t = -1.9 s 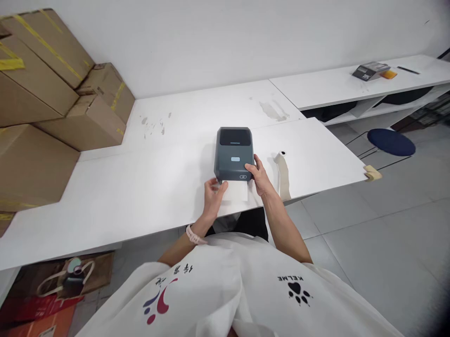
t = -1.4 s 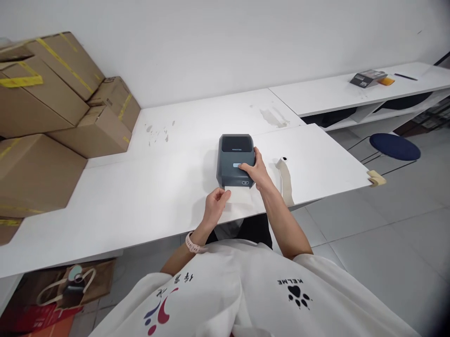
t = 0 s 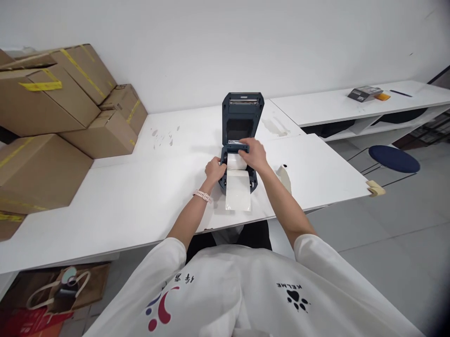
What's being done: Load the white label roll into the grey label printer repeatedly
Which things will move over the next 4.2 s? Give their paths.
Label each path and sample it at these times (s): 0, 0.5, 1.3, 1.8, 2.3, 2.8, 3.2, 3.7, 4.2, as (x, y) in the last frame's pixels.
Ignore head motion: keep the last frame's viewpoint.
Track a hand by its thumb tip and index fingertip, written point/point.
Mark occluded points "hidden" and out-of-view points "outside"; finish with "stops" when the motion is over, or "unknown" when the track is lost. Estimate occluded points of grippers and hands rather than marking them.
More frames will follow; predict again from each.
large white label roll: (237, 161) (243, 155) (266, 153) stops
small white label roll: (283, 169) (283, 169) (283, 169) (258, 156) (236, 167) stops
right hand: (240, 150)/(240, 140) (247, 165)/(235, 144) (291, 157)/(288, 146) (258, 166)/(248, 156) (236, 168)/(231, 163) (230, 190)/(229, 178) (224, 196)/(226, 180) (225, 200)/(225, 180) (227, 200)/(226, 181)

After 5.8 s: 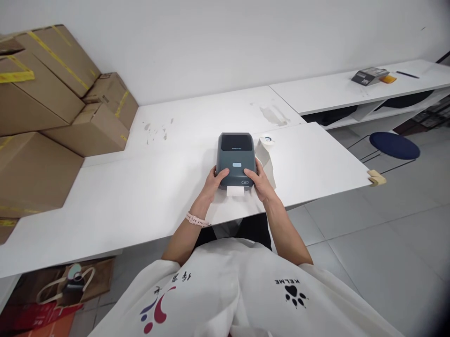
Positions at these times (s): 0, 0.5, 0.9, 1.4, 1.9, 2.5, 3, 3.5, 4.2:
grey label printer: (236, 160) (235, 159) (235, 160) (236, 157) (237, 137) (237, 134) (236, 136) (236, 136) (238, 131)
large white label roll: (266, 143) (266, 143) (266, 143) (266, 143) (266, 143) (266, 143) (266, 143) (269, 141) (235, 150)
small white label roll: hidden hidden hidden hidden (235, 161) (238, 162) (290, 159) (286, 160) (286, 160)
right hand: (244, 169)/(255, 151) (245, 168)/(256, 156) (239, 162)/(256, 143) (257, 162)/(261, 148) (252, 120)/(258, 109) (236, 167)/(228, 161) (289, 164)/(286, 159) (267, 150)/(264, 138) (240, 160)/(235, 147)

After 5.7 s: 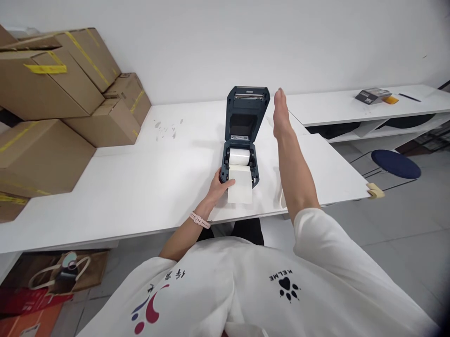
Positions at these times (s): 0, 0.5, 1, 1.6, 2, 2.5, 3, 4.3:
grey label printer: (243, 139) (241, 158) (241, 159) (241, 160) (241, 161) (240, 160) (240, 161) (242, 138)
left hand: (235, 179)/(224, 167) (218, 163)/(220, 161) (232, 169)/(229, 164) (233, 170)/(231, 166) (233, 171)/(229, 168) (243, 193)/(237, 199) (223, 175)/(219, 167) (226, 161)/(225, 155)
right hand: (277, 95)/(271, 92) (261, 152)/(252, 148) (250, 170)/(255, 162) (250, 170)/(257, 161) (250, 170)/(257, 162) (250, 168)/(260, 159) (242, 165)/(259, 146) unknown

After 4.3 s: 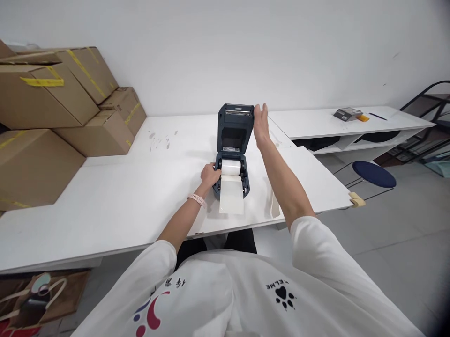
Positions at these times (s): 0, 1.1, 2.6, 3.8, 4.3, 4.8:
grey label printer: (233, 150) (233, 150) (234, 150) (234, 151) (233, 160) (232, 171)
large white label roll: (231, 168) (267, 153) (255, 161) stops
small white label roll: (276, 176) (276, 176) (229, 171) stops
left hand: (218, 171)/(217, 165) (217, 171)/(218, 167) (218, 171)/(218, 165) (225, 172)/(220, 166) (208, 170)/(214, 173) (227, 174)/(224, 169)

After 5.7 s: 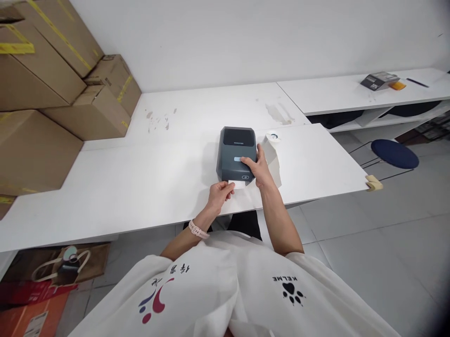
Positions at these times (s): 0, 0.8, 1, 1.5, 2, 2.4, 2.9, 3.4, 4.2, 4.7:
grey label printer: (237, 154) (238, 148) (239, 135) (240, 131) stops
large white label roll: (272, 140) (272, 140) (272, 140) (272, 140) (272, 140) (272, 140) (275, 138) (260, 125) (230, 152) (232, 151)
small white label roll: (235, 155) (235, 155) (235, 155) (234, 157) (269, 143) (258, 148) stops
left hand: (234, 184)/(230, 193) (212, 139)/(217, 131) (224, 153)/(219, 143) (221, 153)/(223, 150) (220, 154)/(221, 146) stops
right hand: (242, 159)/(259, 144) (272, 132)/(260, 123) (266, 111)/(263, 101) (236, 157)/(231, 157) (266, 152)/(265, 142) (257, 152)/(254, 146) (274, 149)/(270, 137) (253, 142)/(251, 130) (232, 161)/(228, 154) (229, 170)/(227, 166)

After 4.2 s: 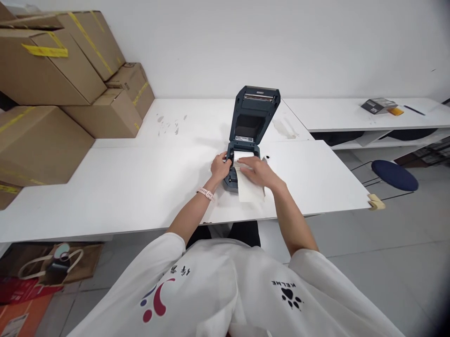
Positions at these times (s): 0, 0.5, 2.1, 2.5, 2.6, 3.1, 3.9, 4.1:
grey label printer: (248, 139) (249, 139) (248, 150) (244, 162) stops
right hand: (240, 168)/(236, 162) (236, 177)/(234, 174) (289, 128)/(267, 123) (260, 172)/(254, 161) (259, 174)/(254, 162) (258, 175)/(253, 163) (244, 179)/(246, 169) (249, 182)/(258, 167)

